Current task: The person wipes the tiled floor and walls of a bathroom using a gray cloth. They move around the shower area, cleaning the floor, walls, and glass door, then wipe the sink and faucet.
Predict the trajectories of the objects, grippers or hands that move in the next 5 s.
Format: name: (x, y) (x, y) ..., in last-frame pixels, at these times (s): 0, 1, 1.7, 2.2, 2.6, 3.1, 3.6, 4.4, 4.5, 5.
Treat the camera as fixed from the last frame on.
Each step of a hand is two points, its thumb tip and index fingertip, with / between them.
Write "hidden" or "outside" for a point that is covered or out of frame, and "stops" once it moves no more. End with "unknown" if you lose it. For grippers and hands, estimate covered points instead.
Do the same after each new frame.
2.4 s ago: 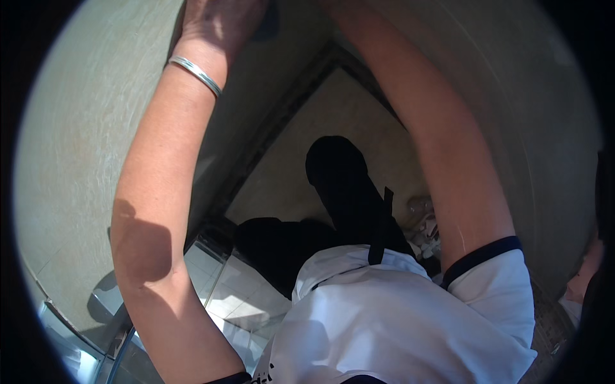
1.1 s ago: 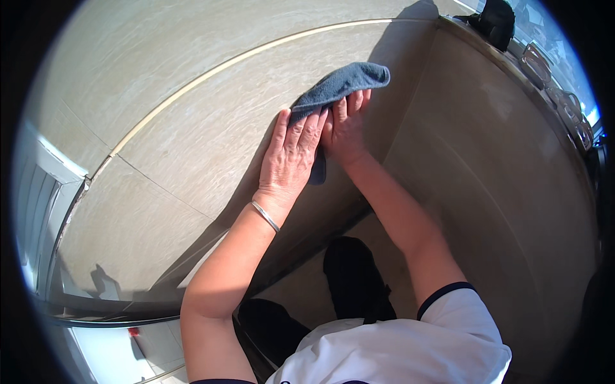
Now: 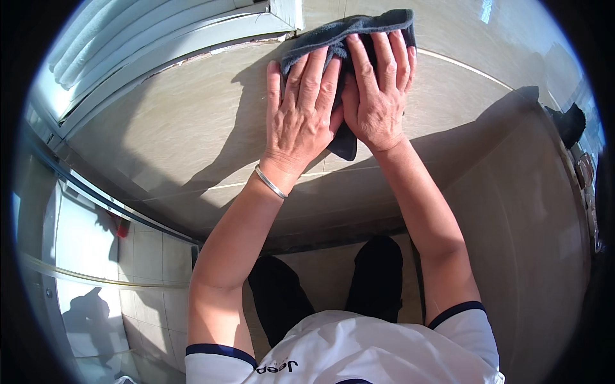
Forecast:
blue-gray cleaning cloth: (344, 43) (270, 164) (215, 163) (186, 150) (127, 112) (142, 164) (149, 184) (187, 213) (174, 197) (209, 203)
left hand: (341, 103)/(337, 60) (278, 188)/(264, 166) (242, 179)/(212, 163) (217, 165)/(185, 152) (162, 132)/(131, 123) (178, 177)/(149, 172) (184, 188)/(157, 186) (226, 203)/(200, 202) (219, 192)/(188, 192) (247, 197)/(217, 196)
right hand: (348, 74)/(345, 37) (285, 182)/(273, 168) (240, 181)/(219, 163) (212, 167)/(183, 153) (152, 132)/(125, 118) (164, 180)/(144, 171) (176, 194)/(155, 188) (208, 218)/(190, 212) (201, 204)/(180, 196) (233, 209)/(216, 203)

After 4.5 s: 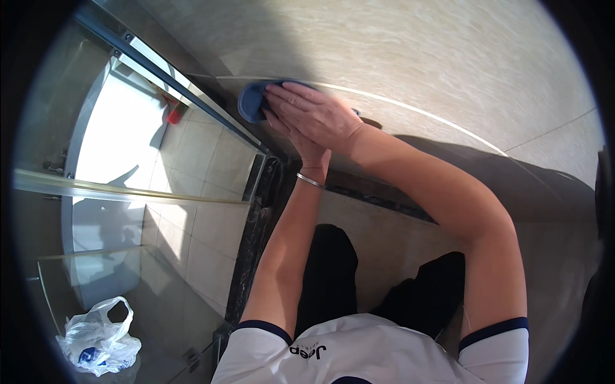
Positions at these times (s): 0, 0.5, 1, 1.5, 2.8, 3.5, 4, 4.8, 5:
blue-gray cleaning cloth: (258, 98) (306, 122) (374, 144) (439, 146) (553, 182) (542, 199) (575, 211) (570, 214) (560, 205)
left hand: (324, 111)/(280, 98) (360, 134)/(320, 116) (384, 164)/(373, 138) (425, 155)/(436, 142) (530, 194)/(546, 187) (528, 202)/(541, 198) (556, 211)/(568, 209) (551, 209)/(563, 211) (536, 202)/(552, 201)
right hand: (295, 120)/(267, 100) (337, 141)/(317, 126) (404, 161)/(392, 146) (464, 174)/(465, 169) (540, 196)/(556, 195) (531, 205)/(545, 205) (564, 212)/(576, 215) (560, 214)/(572, 211) (549, 206)/(563, 201)

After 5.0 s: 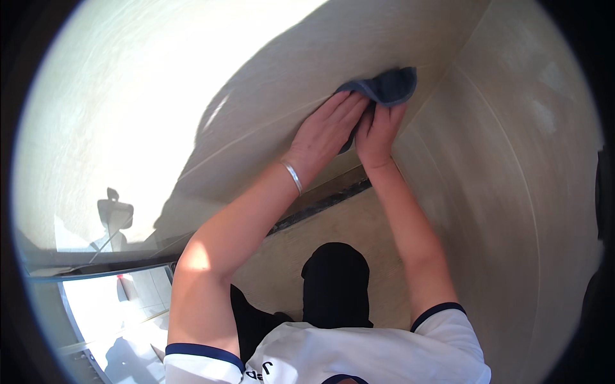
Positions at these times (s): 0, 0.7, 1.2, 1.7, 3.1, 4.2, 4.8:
blue-gray cleaning cloth: (380, 88) (174, 191) (104, 248) (156, 207) (105, 217) (111, 236) (83, 240)
left hand: (343, 122)/(363, 98) (185, 211)/(179, 206) (127, 243)/(108, 249) (176, 219)/(156, 217) (130, 222)/(102, 225) (129, 231)/(109, 239) (109, 231)/(90, 247)
right hand: (369, 105)/(376, 82) (185, 199)/(171, 198) (123, 249)/(110, 248) (179, 212)/(161, 210) (133, 229)/(108, 226) (132, 248)/(113, 246) (102, 252)/(89, 251)

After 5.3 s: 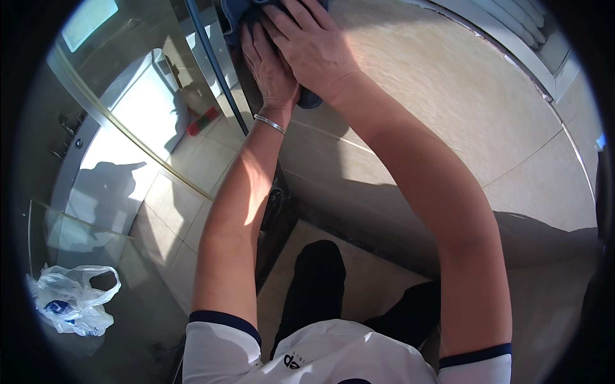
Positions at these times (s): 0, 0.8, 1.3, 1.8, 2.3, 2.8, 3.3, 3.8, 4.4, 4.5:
blue-gray cleaning cloth: (252, 12) (393, 106) (485, 83) (492, 137) (473, 183) (541, 162) (563, 177) (508, 186) (483, 215) (490, 216)
left hand: (304, 45)/(256, 22) (394, 136)/(378, 104) (468, 120)/(474, 83) (472, 158)/(488, 134) (460, 190)/(477, 179) (525, 175)/(542, 166) (543, 189)/(557, 180) (495, 197)/(506, 188) (469, 220)/(480, 213) (477, 222)/(487, 215)
right hand: (281, 45)/(273, 25) (398, 147)/(392, 119) (477, 119)/(489, 89) (485, 162)/(498, 143) (467, 192)/(477, 182) (531, 178)/(543, 169) (548, 191)/(561, 187) (496, 201)/(510, 194) (473, 219)/(487, 215) (482, 220)/(495, 215)

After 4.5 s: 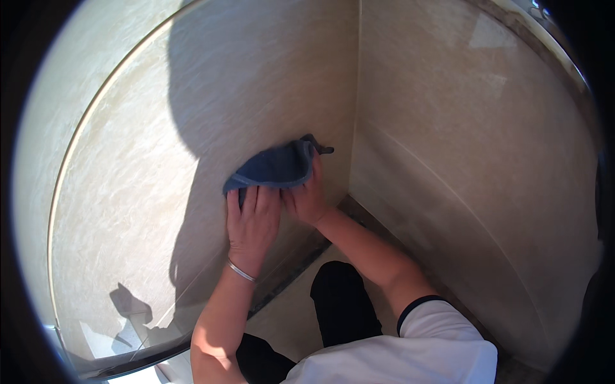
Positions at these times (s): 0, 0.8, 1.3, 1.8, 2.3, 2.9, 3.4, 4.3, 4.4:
blue-gray cleaning cloth: (275, 167) (346, 32) (367, 90) (391, 111) (477, 119) (526, 54) outside (497, 214) (533, 199)
left hand: (273, 193)/(269, 175) (337, 86)/(343, 47) (360, 121)/(365, 94) (410, 137)/(395, 104) (476, 153)/(481, 119) (524, 86)/(531, 34) (438, 41)/outside (475, 228)/(497, 209) (504, 220)/(527, 195)
right hand: (276, 181)/(275, 159) (347, 83)/(356, 49) (377, 127)/(377, 105) (404, 142)/(399, 126) (475, 164)/(482, 144) (524, 100)/(539, 60) (421, 21)/outside (489, 242)/(500, 235) (525, 234)/(539, 227)

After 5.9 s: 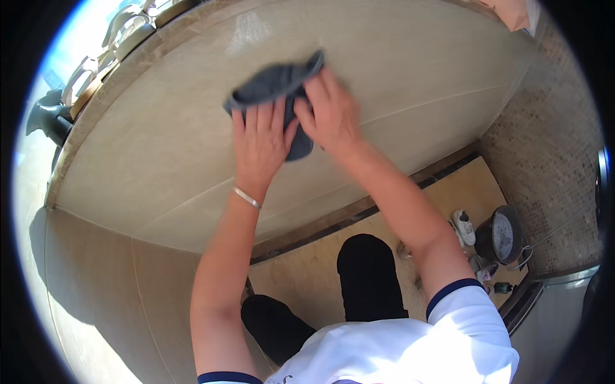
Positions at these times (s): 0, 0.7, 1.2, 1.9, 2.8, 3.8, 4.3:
blue-gray cleaning cloth: (279, 88) (316, 56) (342, 110) (379, 88) (424, 60) (357, 159) (323, 142)
left hand: (294, 122)/(280, 91) (327, 90)/(313, 56) (344, 137)/(341, 111) (376, 115)/(376, 89) (431, 53)/(435, 29) (343, 176)/(348, 164) (321, 164)/(318, 148)
right hand: (303, 97)/(299, 75) (340, 69)/(339, 46) (356, 125)/(362, 101) (382, 99)/(396, 76) (437, 41)/(451, 25) (359, 165)/(364, 151) (341, 139)/(344, 131)

